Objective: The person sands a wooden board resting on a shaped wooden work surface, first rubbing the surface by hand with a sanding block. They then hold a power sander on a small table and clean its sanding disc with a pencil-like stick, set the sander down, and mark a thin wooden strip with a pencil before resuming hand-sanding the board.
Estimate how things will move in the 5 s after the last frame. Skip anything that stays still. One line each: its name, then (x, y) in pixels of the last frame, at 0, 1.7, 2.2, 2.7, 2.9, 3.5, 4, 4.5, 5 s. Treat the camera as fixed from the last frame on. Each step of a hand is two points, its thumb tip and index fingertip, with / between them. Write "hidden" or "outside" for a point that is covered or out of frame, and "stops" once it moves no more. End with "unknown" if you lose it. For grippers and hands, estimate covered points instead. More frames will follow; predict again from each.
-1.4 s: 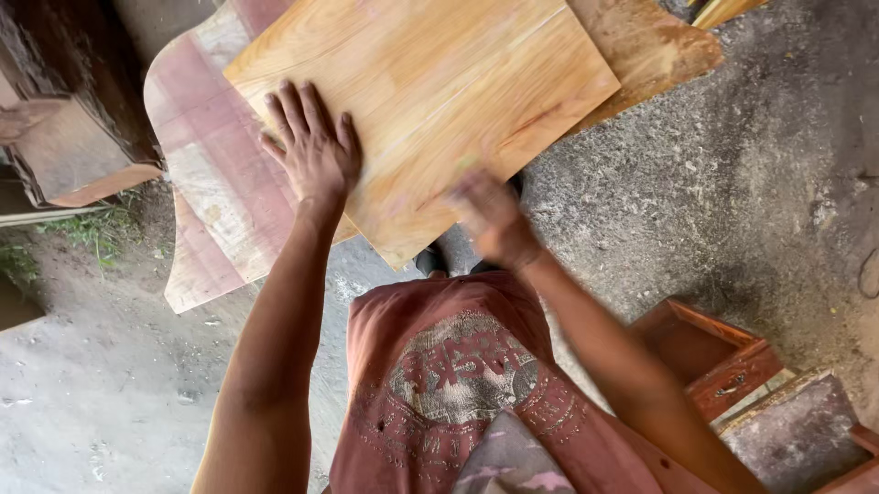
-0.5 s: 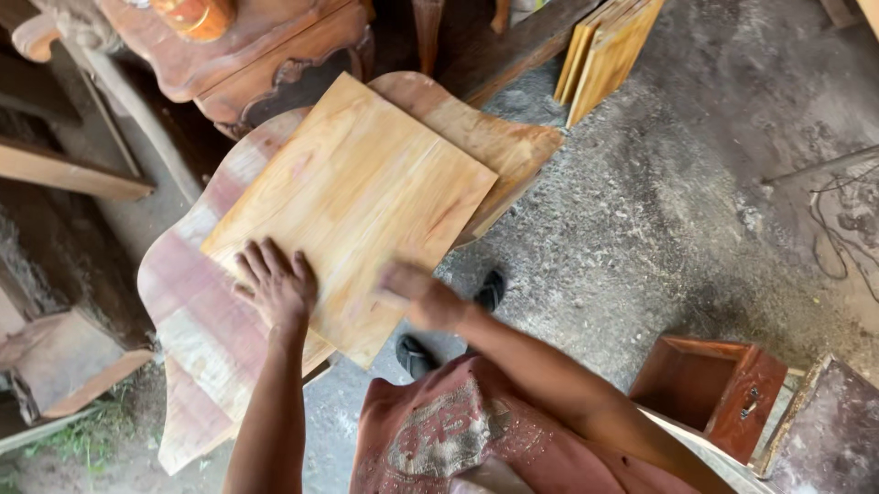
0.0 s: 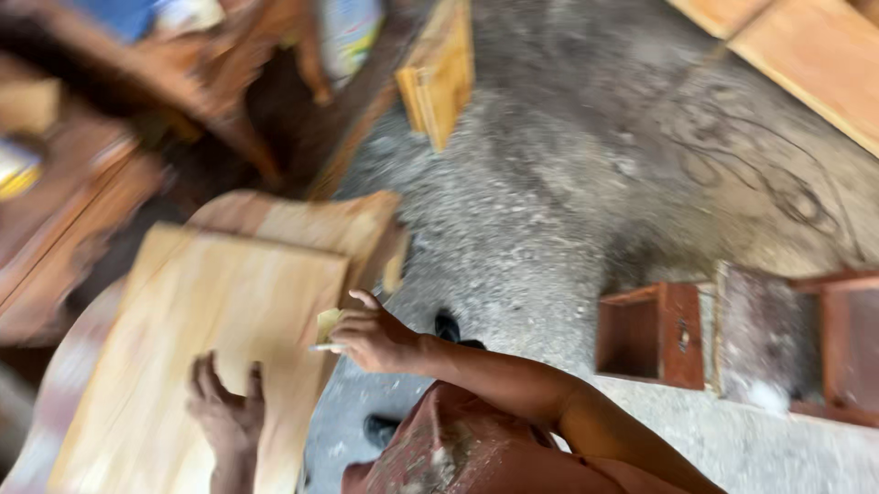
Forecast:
yellow pencil: hidden hidden hidden outside outside outside (827, 22) outside outside
black-handled metal scraper: hidden outside outside outside outside outside (815, 14) outside (863, 124)
left hand: (254, 367)/(208, 353) outside outside outside outside outside (829, 13)/(829, 10) outside outside
right hand: (342, 351)/(339, 348) outside unknown

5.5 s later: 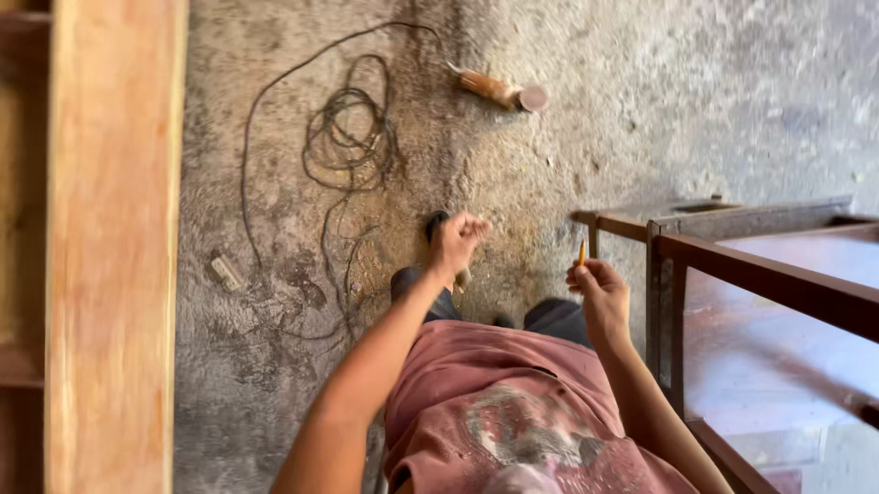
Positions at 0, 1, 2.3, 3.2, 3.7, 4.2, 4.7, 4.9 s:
yellow pencil: (581, 255) (589, 196) outside outside outside outside outside outside
corded power disc sander: (497, 92) (501, 101) outside outside outside outside outside outside
black-handled metal scraper: (457, 270) hidden outside outside outside outside outside outside
left hand: (493, 220)/(486, 225) (505, 102)/(509, 87) outside outside outside outside outside outside
right hand: (579, 269)/(574, 266) (582, 197)/(578, 196) outside outside outside outside outside outside

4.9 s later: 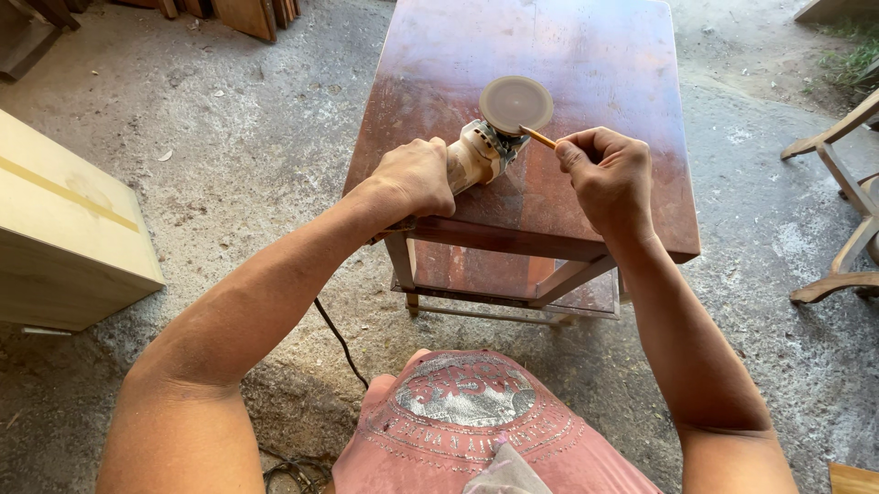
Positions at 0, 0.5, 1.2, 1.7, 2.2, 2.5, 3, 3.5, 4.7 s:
yellow pencil: (541, 139) (556, 126) (561, 128) (561, 118) (555, 112) (557, 106) (557, 109) (549, 115) (545, 117)
right hand: (566, 140)/(563, 144) (578, 127)/(570, 143) (574, 147)/(578, 149) (572, 140)/(573, 143) (566, 130)/(571, 139) (569, 126)/(574, 131) (573, 123)/(572, 131) (571, 122)/(566, 134) (557, 138)/(561, 137)

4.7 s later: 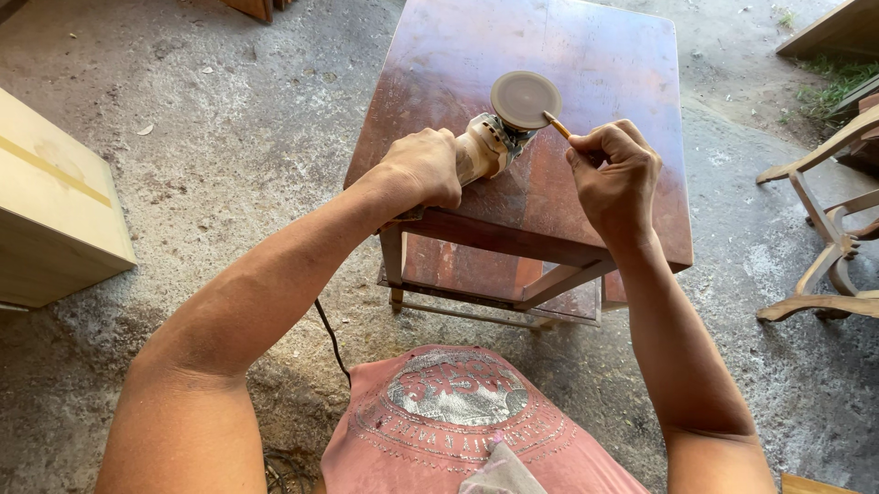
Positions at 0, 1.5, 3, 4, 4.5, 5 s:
yellow pencil: (559, 126) (561, 121) (572, 117) (554, 106) (568, 131) (558, 120)
right hand: (569, 148)/(573, 147) (574, 137)/(573, 138) (592, 118)/(581, 138) (579, 115)/(576, 127) (584, 136)/(587, 141) (568, 137)/(572, 136)

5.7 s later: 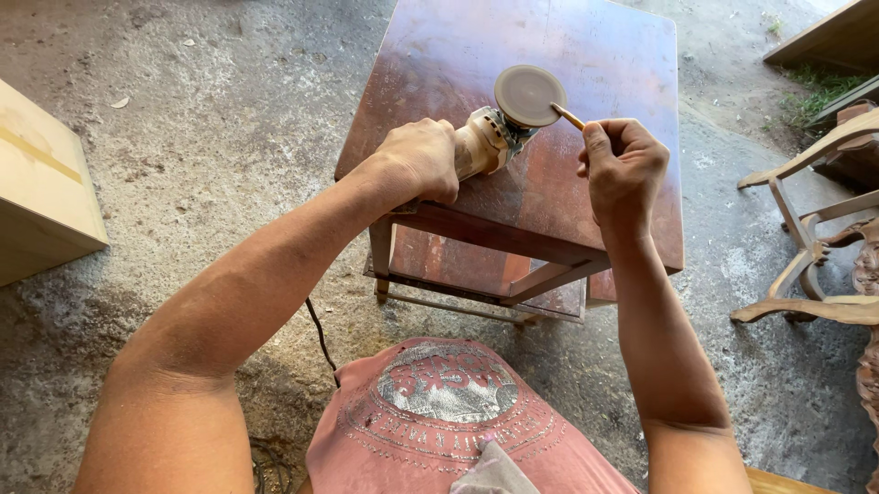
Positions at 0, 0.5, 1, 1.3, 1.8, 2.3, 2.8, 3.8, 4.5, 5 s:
right hand: (593, 124)/(588, 135) (605, 123)/(593, 140) (606, 118)/(594, 139) (602, 119)/(596, 134) (593, 124)/(591, 132) (592, 137)/(593, 139) (586, 146)/(590, 144) (583, 130)/(575, 140) (584, 129)/(572, 149) (597, 124)/(593, 130)

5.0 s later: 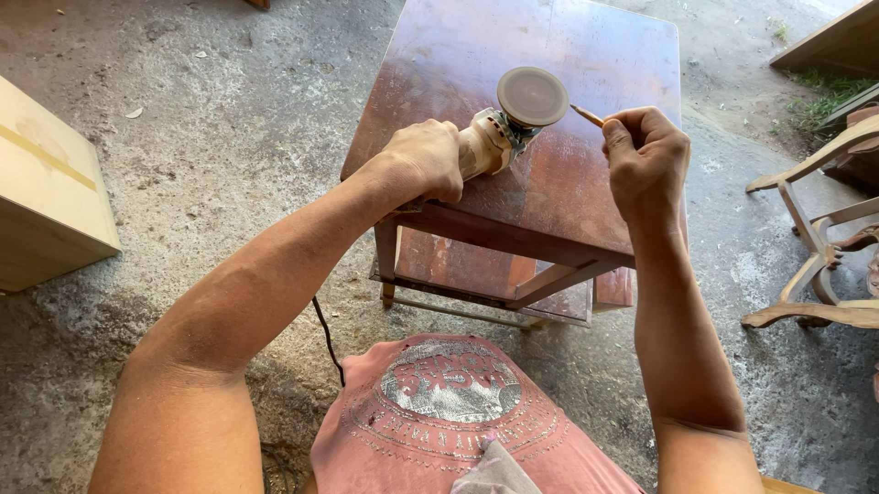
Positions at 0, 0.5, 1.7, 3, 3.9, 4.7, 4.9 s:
yellow pencil: (589, 117) (571, 120) (579, 123) (576, 117) (573, 122) (583, 110) (571, 110)
right hand: (603, 123)/(600, 130) (584, 135)/(583, 122) (599, 121)/(583, 141) (588, 128)/(590, 127) (594, 123)/(586, 133) (599, 112)/(585, 129) (589, 113)/(586, 125)

